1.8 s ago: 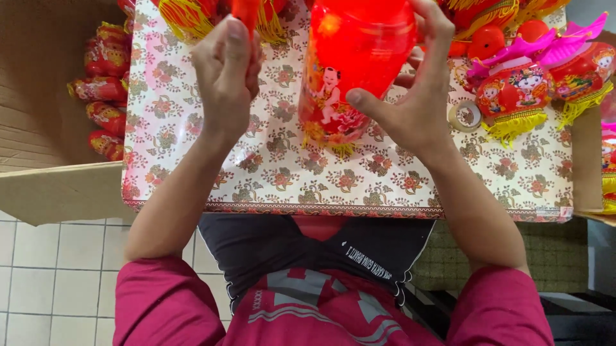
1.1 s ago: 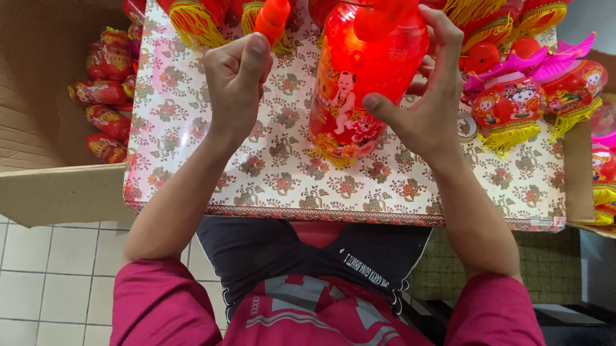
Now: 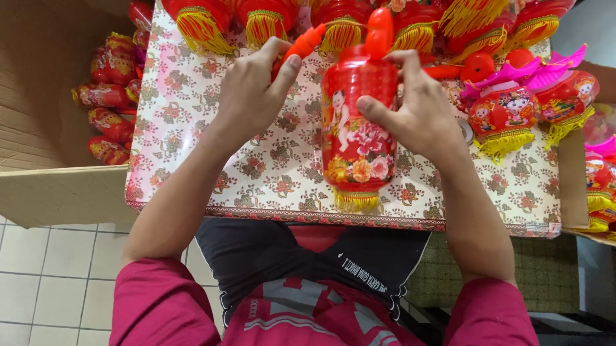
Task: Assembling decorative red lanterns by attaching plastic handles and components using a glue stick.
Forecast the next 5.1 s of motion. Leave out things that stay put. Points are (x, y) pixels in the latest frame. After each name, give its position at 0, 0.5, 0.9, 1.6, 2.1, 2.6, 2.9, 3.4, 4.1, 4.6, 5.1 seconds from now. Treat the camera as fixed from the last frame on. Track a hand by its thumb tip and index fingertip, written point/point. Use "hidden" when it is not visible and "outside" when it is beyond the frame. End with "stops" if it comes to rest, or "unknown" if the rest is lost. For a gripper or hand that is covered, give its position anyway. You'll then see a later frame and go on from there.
red cylindrical lantern with yellow tassel: (359, 125) (325, 153) (318, 171) (316, 172) (302, 171) (310, 169) (304, 169) (300, 170) (309, 171) (303, 168) (305, 168)
orange-red plastic handle tube: (289, 58) (305, 76) (323, 108) (326, 113) (320, 108) (321, 113) (324, 113) (322, 105) (323, 113) stops
small orange-red conical handle cap: (314, 37) (336, 64) (356, 109) (358, 115) (367, 111) (371, 116) (365, 112) (362, 109) (356, 116) (358, 112) (356, 117)
left hand: (298, 59)/(290, 66) (316, 81)/(309, 67) (349, 109)/(340, 99) (343, 131)/(335, 117) (340, 121)/(337, 99) (340, 118)/(328, 108) (337, 115)/(323, 103) (329, 96)/(326, 95) (340, 120)/(338, 97) (338, 113)/(330, 101) (336, 116)/(329, 106)
right hand: (358, 104)/(384, 68) (406, 86)/(408, 106) (347, 114)/(354, 99) (336, 130)/(342, 96) (344, 127)/(360, 105) (352, 130)/(363, 102) (345, 127)/(364, 110) (341, 119)/(352, 94) (340, 127)/(345, 105) (343, 122)/(348, 98) (343, 120)/(348, 106)

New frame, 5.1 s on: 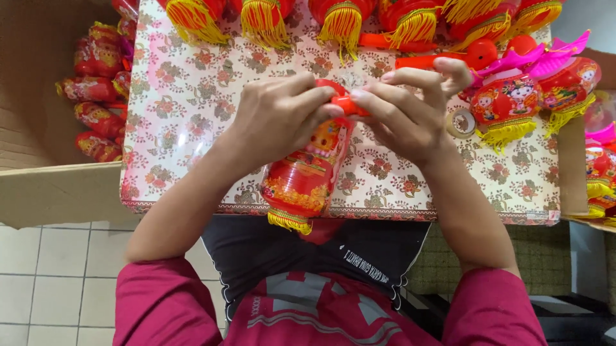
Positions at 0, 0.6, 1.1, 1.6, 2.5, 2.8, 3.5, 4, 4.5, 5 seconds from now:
red cylindrical lantern with yellow tassel: (308, 161) (288, 166) (293, 157) (293, 157) (293, 157) (293, 157) (292, 156) (297, 161) (300, 160) (293, 157)
orange-red plastic handle tube: (329, 102) (319, 94) (302, 55) (309, 68) (347, 52) (328, 39) (331, 49) (326, 48) (341, 64) (337, 69)
small orange-red conical handle cap: (358, 108) (382, 130) (401, 148) (401, 148) (401, 148) (401, 148) (371, 134) (380, 42) (387, 63) (384, 74)
blue and white battery: hidden (358, 92) (465, 72) (464, 122) stops
blue and white battery: hidden hidden hidden hidden (483, 95) (469, 127) stops
left hand: (340, 107)/(331, 96) (339, 98)/(335, 81) (304, 62)/(301, 48) (323, 72)/(320, 59) (360, 54)/(353, 46) (344, 40)/(338, 22) (340, 49)/(335, 39) (340, 50)/(338, 35) (349, 61)/(353, 48) (355, 74)/(355, 60)
right hand: (348, 111)/(352, 96) (351, 98)/(355, 81) (475, 86)/(478, 81) (454, 125)/(464, 107) (490, 104)/(491, 98) (458, 122)/(469, 116) (378, 134)/(374, 126) (385, 43)/(379, 36) (382, 68)/(385, 52) (375, 79)/(380, 63)

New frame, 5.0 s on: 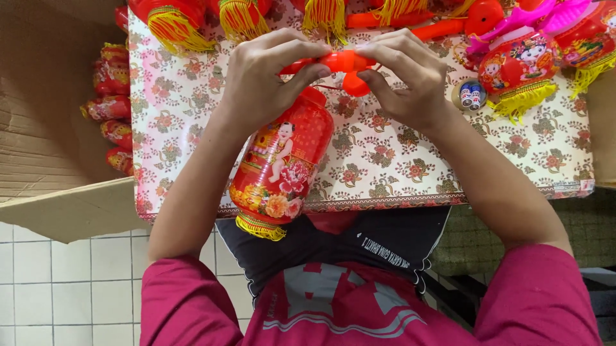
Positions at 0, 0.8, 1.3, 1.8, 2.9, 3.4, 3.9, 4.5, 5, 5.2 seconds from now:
red cylindrical lantern with yellow tassel: (283, 159) (286, 173) (297, 178) (296, 179) (299, 182) (299, 183) (292, 181) (296, 175) (282, 168) (293, 124)
orange-red plastic handle tube: (313, 63) (315, 59) (323, 52) (333, 54) (325, 50) (330, 53) (335, 62) (281, 15) (280, 13) (276, 30)
small orange-red conical handle cap: (362, 62) (367, 56) (382, 52) (392, 47) (391, 49) (385, 51) (383, 58) outside hidden hidden
left hand: (331, 66)/(329, 51) (334, 77)/(319, 43) (306, 38)/(313, 22) (298, 37)/outside (317, 51)/(315, 14) (324, 58)/(318, 38) (333, 64)/(329, 49) (289, 22)/(287, 18) (281, 24)/(277, 60) (295, 61)/(272, 22)
right hand: (357, 66)/(359, 49) (363, 64)/(367, 45) (375, 62)/(381, 40) (389, 58)/(393, 34) (389, 61)/(393, 38) (384, 60)/(388, 40) (382, 62)/(383, 47) (356, 79)/(374, 25) (311, 198)/(291, 158) (304, 146)/(307, 136)

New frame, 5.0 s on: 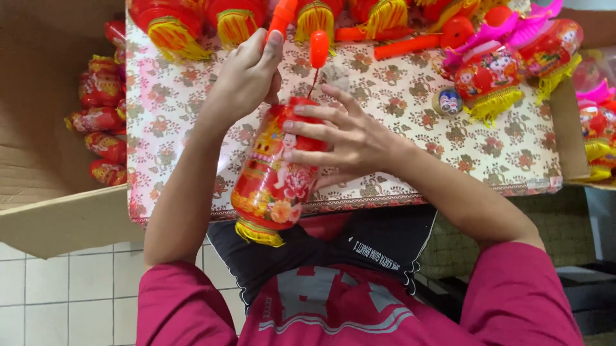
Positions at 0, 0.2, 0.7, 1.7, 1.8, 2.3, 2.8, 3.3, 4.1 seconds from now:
red cylindrical lantern with yellow tassel: (279, 168) (290, 126) (232, 71) (290, 41) (299, 67) (292, 75) (293, 63) (322, 70) (334, 70)
orange-red plastic handle tube: (279, 24) (276, 39) (255, 32) (211, 18) (236, 33) (228, 18) (223, 18) (256, 36) (278, 75)
small orange-red conical handle cap: hidden hidden hidden hidden hidden hidden hidden (232, 15) (264, 80)
crumpled white wiping cloth: (334, 81) (335, 85) (337, 94) (287, 69) (296, 69) (335, 68) (362, 44) (382, 26) (391, 23)
left hand: (280, 33)/(276, 66) (295, 65)/(270, 33) (244, 29)/(249, 13) (252, 29)/(246, 8) (284, 49)/(270, 32) (247, 51)/(266, 26) (257, 44)/(255, 10) (279, 52)/(284, 35) (309, 89)/(314, 26)
right hand: (306, 197)/(288, 157) (299, 148)/(304, 135) (325, 97)/(320, 64) (271, 132)/(280, 65) (301, 50)/outside (299, 82)/(333, 5) (294, 84)/(326, 3) (347, 51)/outside (373, 53)/outside

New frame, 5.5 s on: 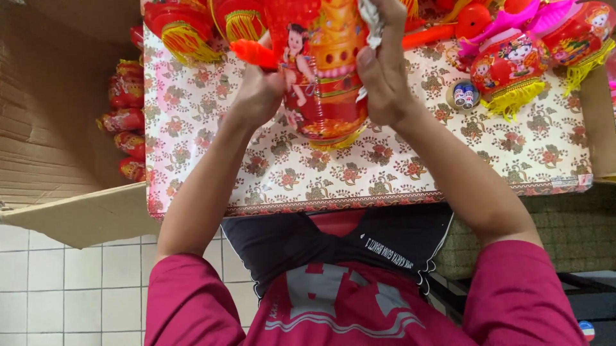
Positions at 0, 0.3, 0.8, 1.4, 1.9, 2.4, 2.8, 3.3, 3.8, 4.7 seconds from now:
red cylindrical lantern with yellow tassel: (322, 67) (312, 44) (287, 56) (349, 62) (292, 46) (336, 59) (300, 46) (281, 50) (368, 59) (314, 51)
orange-red plastic handle tube: (262, 58) (250, 58) (212, 33) (279, 62) (232, 48) (273, 65) (239, 53) (208, 49) (284, 64) (240, 54)
small orange-red conical handle cap: (242, 48) (229, 64) (191, 27) (267, 51) (215, 44) (259, 57) (222, 46) (192, 45) (277, 52) (222, 48)
crumpled white wiping cloth: (371, 27) (367, 27) (323, 55) outside (335, 74) (399, 22) (340, 20) (336, 35) outside (362, 17)
left hand: (289, 71)/(311, 41) (305, 88)/(293, 30) (241, 42)/(284, 29) (316, 72)/(324, 25) (246, 40)/(306, 26) (307, 63)/(322, 39) (269, 39)/(279, 14) (228, 41)/(280, 21) (308, 60)/(320, 18) (277, 45)/(288, 35)
right hand: (360, 47)/outside (373, 22)/(337, 15) (342, 81)/(326, 24) (413, 17)/outside (329, 75)/(322, 30) (405, 22)/outside (349, 67)/outside (346, 91)/(346, 13) (435, 37)/outside (376, 48)/(349, 5)

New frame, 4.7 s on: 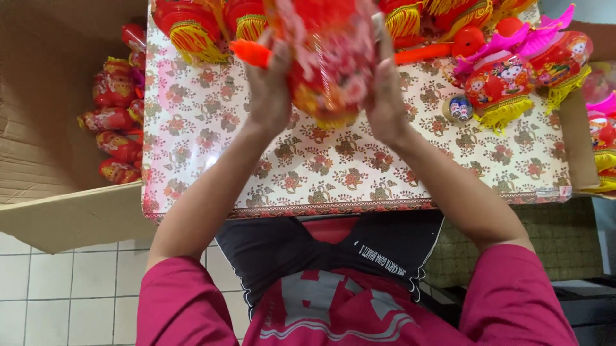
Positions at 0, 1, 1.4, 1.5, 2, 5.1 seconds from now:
red cylindrical lantern with yellow tassel: (329, 56) (337, 57) (372, 72) (371, 67) (311, 50) outside
orange-red plastic handle tube: (256, 54) (271, 71) (303, 79) (306, 80) (237, 37) hidden
small orange-red conical handle cap: (239, 47) (256, 71) (298, 75) (301, 77) (223, 27) hidden
crumpled white wiping cloth: (377, 27) hidden hidden hidden hidden (349, 67)
left hand: (294, 47)/(302, 40) (312, 73)/(308, 57) (345, 96)/(339, 46) (340, 84)/(325, 26) (260, 26)/(267, 14) outside
right hand: (391, 56)/(364, 15) (400, 58)/(362, 22) (423, 25)/(373, 37) (397, 32)/(363, 51) (356, 54)/(349, 41) outside

